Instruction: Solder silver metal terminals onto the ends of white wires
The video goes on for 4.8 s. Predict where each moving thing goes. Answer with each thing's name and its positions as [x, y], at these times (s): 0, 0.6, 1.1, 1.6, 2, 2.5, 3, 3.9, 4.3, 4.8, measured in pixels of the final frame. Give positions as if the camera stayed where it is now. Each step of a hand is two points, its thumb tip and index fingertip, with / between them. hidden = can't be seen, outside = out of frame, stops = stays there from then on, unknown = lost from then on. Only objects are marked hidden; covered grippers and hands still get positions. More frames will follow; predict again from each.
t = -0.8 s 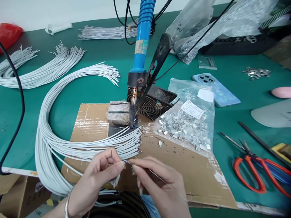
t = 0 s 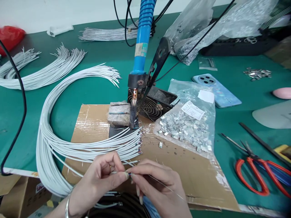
white wire: [71, 169] [71, 170] [72, 167] [75, 164] [73, 165] [73, 166] [74, 165] [75, 162] stops
silver metal terminal: [130, 174] [132, 178] [130, 165] [130, 164] [130, 162] [140, 156] [132, 155] stops
thin solder wire: [165, 185] [164, 173] [160, 182] [153, 181] [154, 179] [167, 173] [160, 179] [164, 178] stops
left hand: [130, 170]/[120, 176] [131, 174]/[124, 183] [123, 160]/[122, 170] [127, 156]/[123, 167] [127, 158]/[124, 167] [124, 155]/[123, 162] [125, 155]/[123, 162] [128, 154]/[126, 161] stops
right hand: [130, 173]/[125, 175] [133, 173]/[132, 182] [131, 163]/[126, 161] [130, 161]/[126, 165] [137, 168]/[130, 165] [142, 153]/[139, 154] [135, 155]/[132, 151] stops

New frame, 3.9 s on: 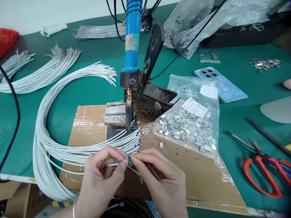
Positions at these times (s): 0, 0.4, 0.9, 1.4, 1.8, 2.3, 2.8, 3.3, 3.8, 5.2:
white wire: [68, 171] [69, 170] [69, 170] [68, 169] [68, 165] [69, 160] [69, 157] stops
silver metal terminal: [130, 160] [130, 161] [130, 160] [126, 150] [125, 143] [126, 136] [127, 132] stops
thin solder wire: [164, 186] [165, 186] [165, 185] [143, 155] [158, 180] [159, 169] [161, 165] stops
left hand: [126, 158]/[124, 166] [125, 159]/[124, 165] [125, 158]/[124, 164] [124, 152]/[122, 156] [123, 144]/[121, 148] [124, 138]/[122, 142] [125, 135]/[123, 139] stops
right hand: [132, 158]/[128, 155] [133, 158]/[129, 155] [134, 158]/[130, 156] [150, 157]/[149, 170] [139, 153]/[142, 167] [139, 146]/[143, 159] [141, 142]/[144, 155] [141, 141]/[144, 153] [141, 141]/[144, 153] [139, 141]/[141, 152]

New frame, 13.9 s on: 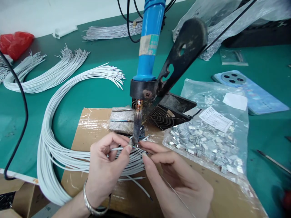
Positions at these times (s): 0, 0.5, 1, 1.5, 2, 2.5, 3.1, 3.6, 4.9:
thin solder wire: [174, 191] [174, 193] [174, 191] [172, 189] [173, 189] [173, 190] [173, 190] [172, 189] [189, 186]
left hand: [132, 146]/[129, 150] [131, 147]/[128, 151] [132, 147]/[130, 152] [132, 145]/[130, 151] [132, 145]/[130, 151] [132, 146]/[130, 152] [131, 146]/[129, 152] [131, 146]/[129, 152] [127, 152]/[129, 158]
right hand: [144, 155]/[147, 168] [144, 155]/[147, 168] [143, 156]/[145, 168] [143, 154]/[146, 167] [143, 155]/[146, 166] [143, 156]/[146, 167] [143, 155]/[144, 165] [143, 155]/[144, 166] [167, 151]/[166, 154]

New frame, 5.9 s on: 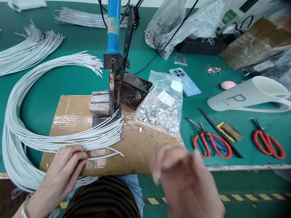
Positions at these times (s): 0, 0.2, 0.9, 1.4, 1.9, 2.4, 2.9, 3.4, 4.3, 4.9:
thin solder wire: hidden hidden [144, 157] [133, 165] [134, 162] [139, 169] [137, 155] [138, 165] [135, 163] [135, 163]
white wire: [93, 159] [50, 160] [57, 155] [55, 156] [55, 154] [54, 156] [53, 157] [54, 156] [55, 155] [53, 154]
silver metal terminal: [140, 130] [140, 130] [124, 146] [106, 148] [107, 150] [108, 160] [110, 151] [111, 154] [111, 148] [109, 148]
left hand: [82, 160]/[88, 158] [91, 175]/[98, 167] [104, 143]/[104, 151] [105, 145]/[103, 154] [105, 146]/[102, 157] [107, 156]/[104, 166] [107, 151]/[103, 162] [109, 153]/[106, 162] [107, 148]/[108, 156] [108, 145]/[106, 152]
right hand: [184, 144]/[156, 154] [147, 130]/[145, 129] [124, 144]/[123, 146] [108, 151]/[104, 148] [109, 152]/[104, 153] [111, 160]/[106, 163] [112, 151]/[108, 155] [112, 153]/[107, 155] [112, 148]/[109, 153] [113, 151]/[107, 146]

